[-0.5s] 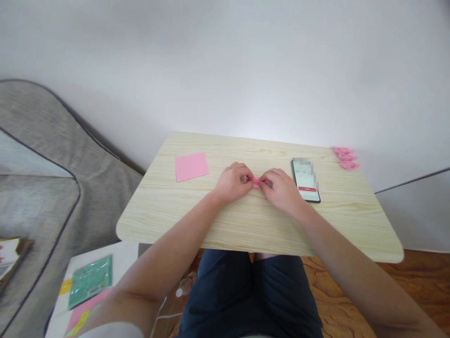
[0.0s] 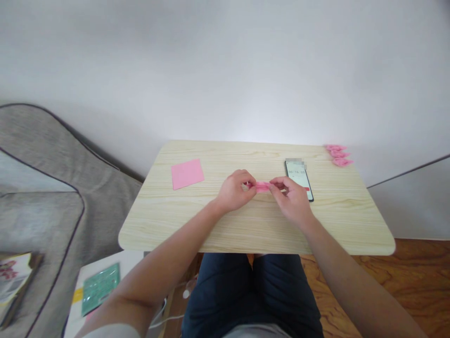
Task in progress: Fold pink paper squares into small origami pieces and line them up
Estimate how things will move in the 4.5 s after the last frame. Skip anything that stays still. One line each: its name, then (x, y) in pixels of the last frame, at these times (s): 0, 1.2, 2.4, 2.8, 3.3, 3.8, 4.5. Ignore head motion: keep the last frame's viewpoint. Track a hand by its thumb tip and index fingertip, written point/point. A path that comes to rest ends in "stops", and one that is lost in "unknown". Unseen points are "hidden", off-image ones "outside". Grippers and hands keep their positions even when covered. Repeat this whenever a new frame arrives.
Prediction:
folded pink origami piece: (262, 187) (342, 170) (345, 169) stops
left hand: (253, 188)/(256, 189) (276, 191)/(278, 184) (259, 190)/(260, 182) (316, 162)/(321, 159) (337, 160)/(342, 160) (335, 157)/(335, 161) (333, 156)/(334, 160)
right hand: (271, 186)/(269, 184) (358, 169)/(353, 169) (344, 171)/(344, 166) (352, 162)/(347, 158) (350, 163)/(343, 162) (347, 161)/(344, 162) (347, 160)/(346, 161)

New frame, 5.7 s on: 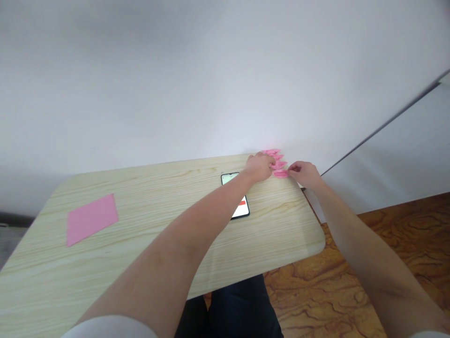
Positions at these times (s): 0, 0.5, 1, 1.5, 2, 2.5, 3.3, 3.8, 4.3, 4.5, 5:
stack of pink paper squares: (92, 219) (92, 219) (92, 219) (92, 219) (108, 212) (125, 215) (123, 214) (122, 214) (118, 216) (118, 216) (120, 221)
left hand: (271, 168)/(275, 166) (271, 163)/(272, 165) (262, 158)/(266, 152) (128, 210)/(121, 201) (96, 236)/(95, 221) (116, 236)/(119, 222) (123, 231)/(126, 221) (125, 227)/(124, 216) (122, 225)/(125, 216) (122, 225)/(125, 217) (126, 234)/(122, 221)
right hand: (289, 172)/(289, 172) (288, 167)/(287, 167) (291, 165)/(295, 162) (256, 217)/(256, 213) (197, 251)/(195, 247) (150, 241)/(150, 225) (127, 231)/(125, 221) (135, 223)/(124, 215) (143, 224)/(119, 218) (145, 218)/(125, 214) (145, 209)/(136, 193)

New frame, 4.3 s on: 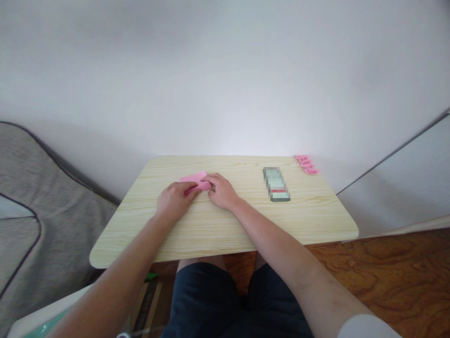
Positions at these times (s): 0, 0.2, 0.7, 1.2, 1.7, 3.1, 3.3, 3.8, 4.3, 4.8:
single pink paper sheet: hidden hidden hidden hidden hidden (188, 175) (193, 179) (240, 220) (246, 226) (243, 226)
left hand: (198, 189)/(195, 185) (197, 189)/(195, 186) (200, 195)/(196, 187) (199, 196)/(197, 187) (198, 196)/(196, 186) (175, 181)/(179, 180) (182, 187)/(185, 185) (240, 235)/(241, 235) (237, 232)/(239, 225) (235, 230)/(231, 217)
right hand: (213, 190)/(200, 181) (213, 187)/(202, 180) (212, 181)/(207, 169) (217, 180)/(209, 168) (213, 178)/(209, 176) (193, 204)/(201, 185) (207, 195)/(207, 182) (250, 237)/(245, 232) (257, 228)/(255, 226) (252, 222)/(253, 223)

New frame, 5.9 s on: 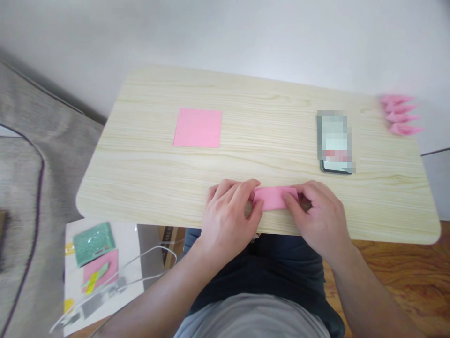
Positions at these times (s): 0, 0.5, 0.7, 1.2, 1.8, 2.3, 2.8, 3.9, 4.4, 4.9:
single pink paper sheet: (274, 197) (273, 197) (274, 198) (275, 198) (277, 199) (277, 201) (276, 201) (278, 202) (278, 203) (277, 223)
left hand: (258, 199)/(260, 185) (259, 199)/(260, 187) (259, 199)/(263, 188) (264, 202)/(263, 195) (266, 203)/(262, 196) (266, 204)/(261, 197) (268, 208)/(262, 197) (262, 209)/(263, 196) (261, 213)/(264, 198) (263, 242)/(270, 236)
right hand: (286, 196)/(291, 198) (286, 195)/(289, 197) (286, 195)/(289, 197) (287, 195)/(290, 199) (291, 196)/(300, 177) (297, 199)/(296, 189) (299, 206)/(292, 198) (267, 239)/(276, 213) (278, 238)/(294, 213) (292, 243)/(290, 233)

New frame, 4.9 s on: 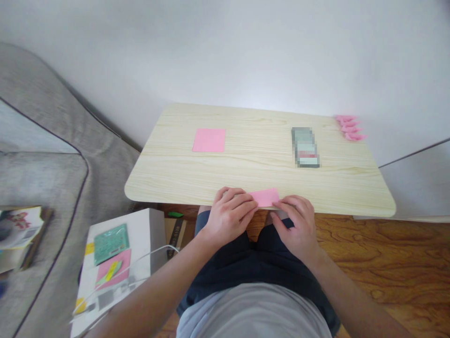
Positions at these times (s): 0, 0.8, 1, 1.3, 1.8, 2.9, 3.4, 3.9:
single pink paper sheet: (264, 198) (270, 189) (271, 188) (271, 189) (270, 191) (264, 192) (263, 188) (267, 181)
left hand: (254, 210)/(259, 207) (254, 183)/(258, 180) (254, 186)/(257, 183) (260, 198)/(260, 182) (255, 198)/(262, 193) (253, 193)/(257, 192) (250, 189)/(255, 182) (258, 182)/(259, 182)
right hand: (276, 213)/(274, 204) (285, 178)/(283, 184) (283, 178)/(282, 184) (283, 179)/(279, 181) (277, 178)/(272, 175) (281, 198)/(275, 197) (283, 194)/(279, 193) (281, 184)/(278, 182)

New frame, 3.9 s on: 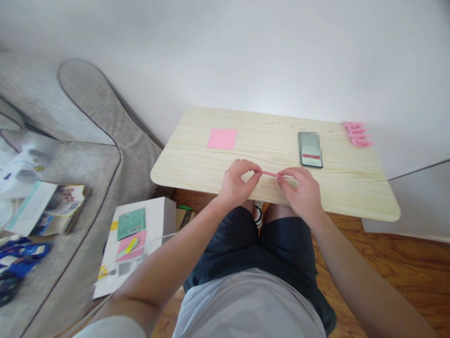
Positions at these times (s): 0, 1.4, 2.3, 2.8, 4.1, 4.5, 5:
left hand: (261, 173)/(262, 174) (266, 169)/(265, 169) (255, 171)/(258, 165) (257, 188)/(271, 185) (264, 182)/(259, 186) (263, 182)/(256, 183) (262, 183)/(255, 184)
right hand: (282, 177)/(279, 175) (264, 181)/(259, 168) (267, 177)/(267, 170) (275, 177)/(279, 162) (278, 182)/(278, 185) stops

